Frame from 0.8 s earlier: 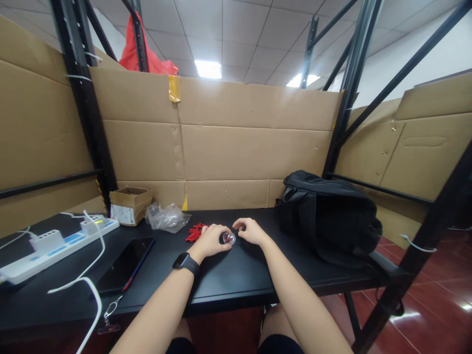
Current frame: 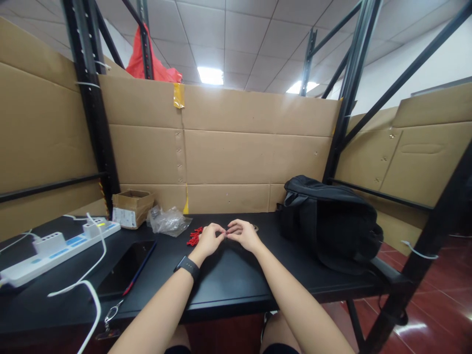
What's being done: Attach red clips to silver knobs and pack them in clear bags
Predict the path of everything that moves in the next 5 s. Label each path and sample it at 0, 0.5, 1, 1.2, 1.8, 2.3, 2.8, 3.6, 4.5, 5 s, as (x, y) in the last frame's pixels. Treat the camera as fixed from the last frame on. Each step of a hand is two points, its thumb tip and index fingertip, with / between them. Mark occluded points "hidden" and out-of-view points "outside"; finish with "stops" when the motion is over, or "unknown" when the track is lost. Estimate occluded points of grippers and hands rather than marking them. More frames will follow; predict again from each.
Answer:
silver knob: hidden hidden hidden hidden hidden (242, 223) (227, 226) stops
small red clip: hidden hidden (229, 236) (229, 232) (227, 223) stops
left hand: (224, 234)/(225, 235) (224, 227)/(227, 226) (224, 239)/(227, 230) (225, 242)/(233, 238) (202, 228)/(204, 226) (212, 222)/(213, 223) (225, 228)/(226, 227) (224, 226)/(225, 227) (226, 229)/(227, 230) (227, 230)/(228, 231)
right hand: (226, 238)/(228, 228) (231, 235)/(227, 226) (234, 232)/(229, 226) (234, 231)/(231, 227) (249, 231)/(247, 226) (242, 228)/(241, 221) (228, 237)/(229, 218) (227, 236)/(231, 223) (228, 229)/(227, 229) (230, 231)/(229, 234)

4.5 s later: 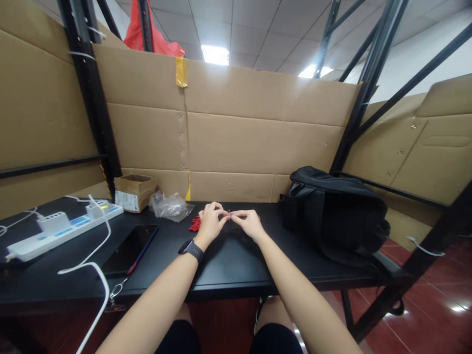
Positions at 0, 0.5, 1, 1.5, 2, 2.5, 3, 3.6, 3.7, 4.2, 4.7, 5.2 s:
silver knob: (229, 215) (229, 215) (229, 215) (229, 215) (229, 215) (229, 215) (229, 215) (229, 215) (229, 216) (230, 218) (240, 212) (237, 202)
silver knob: (229, 214) (229, 215) (227, 219) (224, 224) (220, 216) (219, 213) (219, 213) (219, 213) (219, 213) (219, 213) (225, 209) (229, 204)
small clear plastic bag: (177, 206) (177, 206) (177, 206) (177, 206) (177, 206) (177, 206) (179, 207) (208, 213) (221, 220) (231, 228) (227, 225) (227, 225)
small red clip: (228, 215) (229, 214) (229, 221) (230, 226) (220, 211) (219, 209) (219, 209) (219, 209) (219, 209) (219, 209) hidden hidden
left hand: (229, 217)/(229, 217) (230, 218)/(231, 219) (231, 228)/(232, 217) (231, 227)/(231, 225) (221, 213)/(221, 215) (214, 207)/(215, 204) (173, 202)/(169, 195) (205, 201)/(208, 199) (216, 207)/(219, 206) (229, 232)/(236, 230) (222, 210)/(228, 210) (228, 203)/(227, 206)
right hand: (231, 217)/(230, 217) (233, 219)/(232, 221) (233, 224)/(233, 225) (233, 224)/(233, 225) (250, 216)/(249, 214) (251, 218)/(251, 214) (246, 220)/(245, 215) (236, 217)/(231, 211) (234, 215)/(228, 210) (235, 217)/(231, 217) (244, 212)/(241, 211) (240, 203)/(239, 202)

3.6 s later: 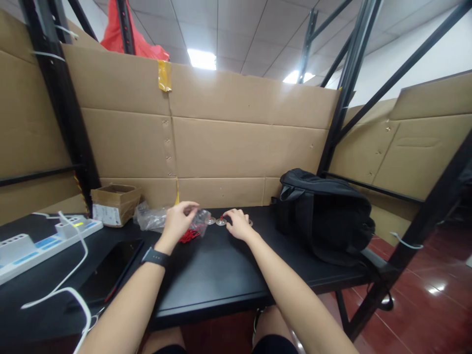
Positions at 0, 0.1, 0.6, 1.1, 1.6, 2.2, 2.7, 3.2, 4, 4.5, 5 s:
silver knob: (221, 222) (221, 223) (222, 224) (232, 218) (229, 208) (223, 207) (223, 208) (225, 211) (233, 234) hidden hidden
silver knob: (211, 220) (211, 220) (211, 220) (216, 215) (221, 210) (221, 208) (222, 210) (223, 213) (231, 235) hidden hidden
small clear plastic bag: (198, 222) (212, 229) (223, 236) (218, 233) (218, 233) (218, 233) (218, 233) (218, 233) (222, 232) (220, 227) (225, 234)
left hand: (195, 209)/(198, 207) (206, 215)/(209, 214) (221, 241)/(228, 237) (213, 218)/(219, 216) (219, 209)/(218, 213) (222, 209)/(220, 208) (222, 209)/(221, 208) (221, 223)/(221, 220) (227, 252)/(234, 243) (223, 250)/(232, 244) (218, 244)/(226, 241)
right hand: (228, 223)/(223, 218) (225, 221)/(219, 217) (227, 223)/(223, 223) (236, 217)/(233, 217) (232, 209)/(230, 208) (225, 208)/(225, 202) (225, 209)/(224, 202) (225, 218)/(226, 206) (237, 239)/(233, 233) (225, 237)/(230, 226) (223, 231)/(227, 221)

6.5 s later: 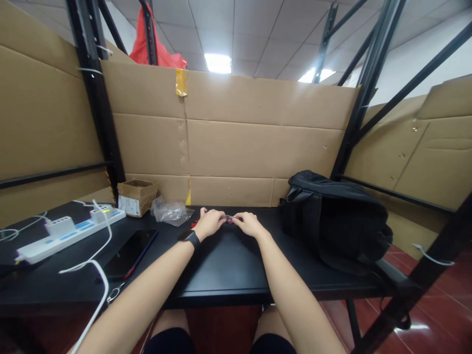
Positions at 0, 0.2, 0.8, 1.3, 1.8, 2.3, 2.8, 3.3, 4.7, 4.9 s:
small clear plastic bag: (229, 219) (218, 210) (204, 206) stops
silver knob: hidden hidden (250, 222) (232, 207) (224, 211) (225, 210) (227, 210) (226, 210) (228, 219) (229, 222)
small red clip: hidden hidden (210, 220) (227, 210) (222, 212) (224, 213) hidden hidden (227, 218) (229, 218)
left hand: (223, 219)/(224, 221) (215, 208)/(213, 211) (210, 219)/(211, 219) (225, 212)/(227, 211) (224, 213)/(225, 216) (225, 214)/(226, 215) (228, 213)/(227, 211) (228, 212)/(227, 212) (228, 222)/(228, 220) (226, 220)/(229, 216)
right hand: (234, 219)/(232, 220) (246, 213)/(244, 213) (251, 225)/(250, 218) (233, 214)/(237, 201) (226, 216)/(231, 206) (226, 216)/(231, 207) (227, 216)/(231, 206) (227, 217)/(231, 206) (230, 218)/(229, 219) (232, 217)/(231, 218)

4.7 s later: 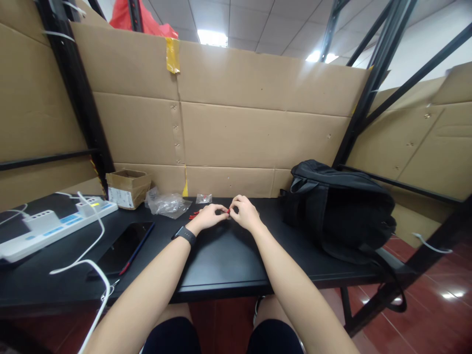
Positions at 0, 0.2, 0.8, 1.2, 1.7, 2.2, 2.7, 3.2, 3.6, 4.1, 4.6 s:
silver knob: hidden hidden (252, 213) (240, 203) (228, 202) (229, 199) (227, 201) (229, 201) (230, 208) (228, 213) (230, 213)
small red clip: hidden hidden hidden (209, 206) (227, 203) (228, 202) (227, 202) (227, 203) (227, 207) (227, 211) (227, 213)
left hand: (229, 214)/(230, 212) (227, 212)/(230, 208) (204, 211)/(207, 207) (208, 206)/(208, 208) (228, 202)/(229, 203) (231, 203)/(229, 201) (227, 203)/(229, 204) (227, 203)/(228, 204) (228, 208)/(229, 210) (228, 213)/(228, 216) (227, 206)/(230, 204)
right hand: (231, 210)/(230, 211) (234, 209)/(232, 210) (252, 218)/(248, 210) (240, 209)/(240, 200) (228, 208)/(231, 196) (229, 209)/(232, 196) (227, 210)/(230, 197) (230, 204)/(226, 206) (232, 210)/(228, 212) (232, 214)/(229, 213) (232, 216)/(231, 216)

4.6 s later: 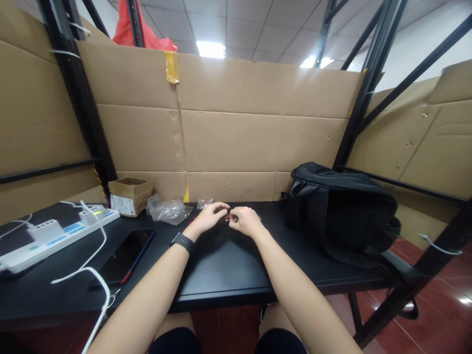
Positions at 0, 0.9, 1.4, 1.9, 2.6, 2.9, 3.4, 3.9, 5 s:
silver knob: (230, 218) (239, 222) stops
silver knob: hidden hidden (254, 218) (232, 207) (230, 207) (228, 209) (230, 213) (232, 216) (221, 217)
small red clip: (228, 218) (241, 218) stops
left hand: (227, 211)/(230, 209) (197, 218)/(197, 217) (202, 211)/(202, 213) (228, 208)/(228, 210) (229, 208)/(230, 209) (226, 209)/(229, 209) (229, 213)/(229, 216) (232, 218)/(233, 215) (201, 221)/(202, 220)
right hand: (232, 221)/(232, 221) (245, 218)/(243, 214) (255, 225)/(251, 215) (232, 216)/(233, 199) (228, 218)/(231, 201) (228, 214)/(230, 208) (231, 215)/(229, 216) (233, 217)/(232, 219) (251, 221)/(249, 214)

